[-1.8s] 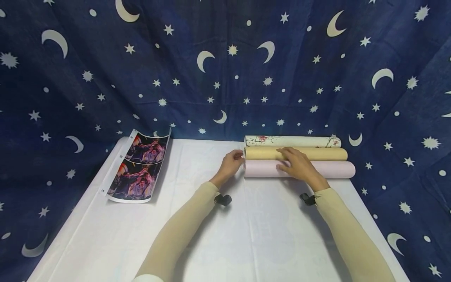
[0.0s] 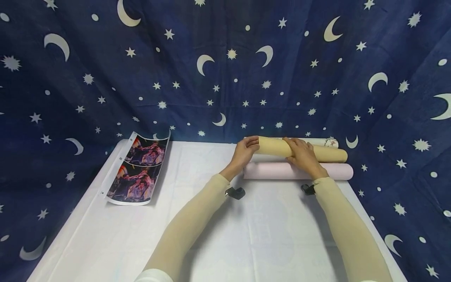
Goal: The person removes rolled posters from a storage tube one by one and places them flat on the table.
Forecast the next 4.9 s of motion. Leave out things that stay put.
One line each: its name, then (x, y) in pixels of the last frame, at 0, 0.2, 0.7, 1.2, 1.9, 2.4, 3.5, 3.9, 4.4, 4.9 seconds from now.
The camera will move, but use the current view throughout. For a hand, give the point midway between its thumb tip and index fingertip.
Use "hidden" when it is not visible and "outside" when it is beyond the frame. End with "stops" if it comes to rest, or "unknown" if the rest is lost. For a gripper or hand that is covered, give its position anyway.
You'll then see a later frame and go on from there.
yellow poster tube: (301, 150) (303, 148) (305, 150) (299, 164) (285, 184) (277, 192) (274, 195) stops
left hand: (261, 141) (260, 140) (253, 145) (239, 161) (222, 182) (215, 191) stops
right hand: (287, 148) (288, 146) (285, 150) (275, 164) (260, 184) (252, 193) (245, 195) (239, 196) stops

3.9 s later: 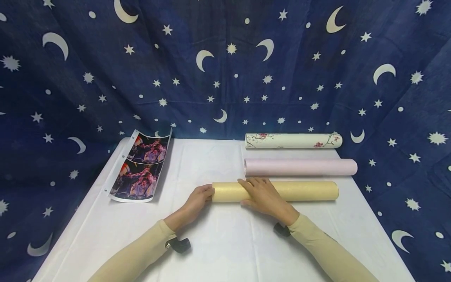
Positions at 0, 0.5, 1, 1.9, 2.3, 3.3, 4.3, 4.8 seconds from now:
yellow poster tube: (276, 191) (276, 192) (276, 192) (278, 192) (281, 192) (290, 187) (299, 183) (302, 181)
purple team photo poster: hidden hidden hidden (210, 192) (210, 191) (208, 185) (206, 178) (205, 175)
left hand: (217, 190) (216, 189) (218, 189) (211, 190) (209, 189) (199, 183) (188, 174) (184, 171)
right hand: (241, 193) (241, 192) (241, 192) (245, 193) (252, 192) (260, 188) (268, 182) (270, 180)

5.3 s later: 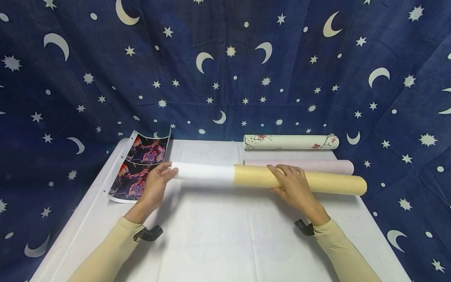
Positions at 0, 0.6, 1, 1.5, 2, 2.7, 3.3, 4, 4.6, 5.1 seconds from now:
yellow poster tube: (302, 180) (304, 179) (306, 178) (306, 176) (310, 175) (303, 189) (305, 184) (302, 173) (299, 166) (299, 165)
pink poster tube: (298, 164) (298, 164) (298, 164) (298, 164) (298, 164) (298, 164) (298, 164) (294, 156) (292, 150) (292, 150)
purple team photo poster: (203, 173) (201, 170) (199, 166) (196, 165) (193, 160) (183, 153) (182, 154) (180, 154) (182, 156) (185, 158)
left hand: (176, 167) (169, 163) (163, 160) (156, 157) (144, 154) (132, 149) (131, 150) (130, 151) (132, 152) (135, 154)
right hand: (271, 179) (274, 177) (276, 175) (276, 173) (282, 170) (275, 188) (278, 185) (276, 172) (277, 166) (275, 166)

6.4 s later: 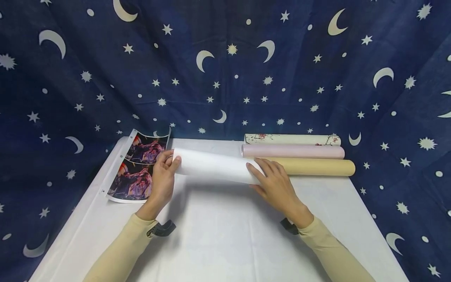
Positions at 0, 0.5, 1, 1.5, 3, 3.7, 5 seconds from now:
purple team photo poster: (216, 167) (223, 164) (221, 149) (218, 143) (227, 150) (231, 151) (233, 159)
left hand: (179, 155) (174, 150) (192, 148) (212, 154) (204, 154) (201, 153) (203, 158)
right hand: (251, 177) (256, 172) (252, 163) (244, 160) (253, 160) (260, 154) (262, 159)

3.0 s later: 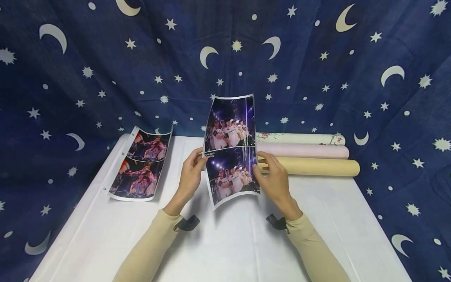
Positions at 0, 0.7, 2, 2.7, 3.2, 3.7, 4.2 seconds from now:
purple team photo poster: (231, 149) (235, 150) (237, 158) (236, 157) (233, 157) (227, 158) (215, 160)
left hand: (208, 153) (205, 152) (206, 156) (205, 154) (203, 154) (198, 154) (188, 158)
right hand: (257, 159) (265, 154) (267, 159) (268, 159) (266, 158) (259, 157) (246, 159)

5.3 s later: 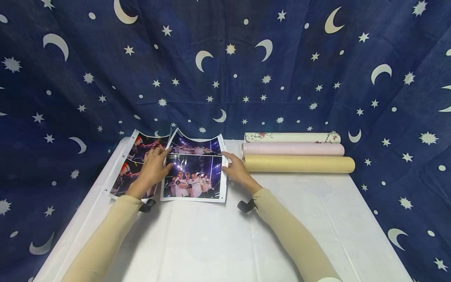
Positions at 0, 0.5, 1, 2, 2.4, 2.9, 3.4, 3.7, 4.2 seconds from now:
left hand: (171, 156) (173, 158) (171, 155) (188, 156) (197, 156) (214, 151) (224, 143) (227, 136) (236, 129)
right hand: (223, 160) (223, 161) (222, 160) (240, 160) (256, 159) (267, 155) (273, 146) (277, 140) (279, 136)

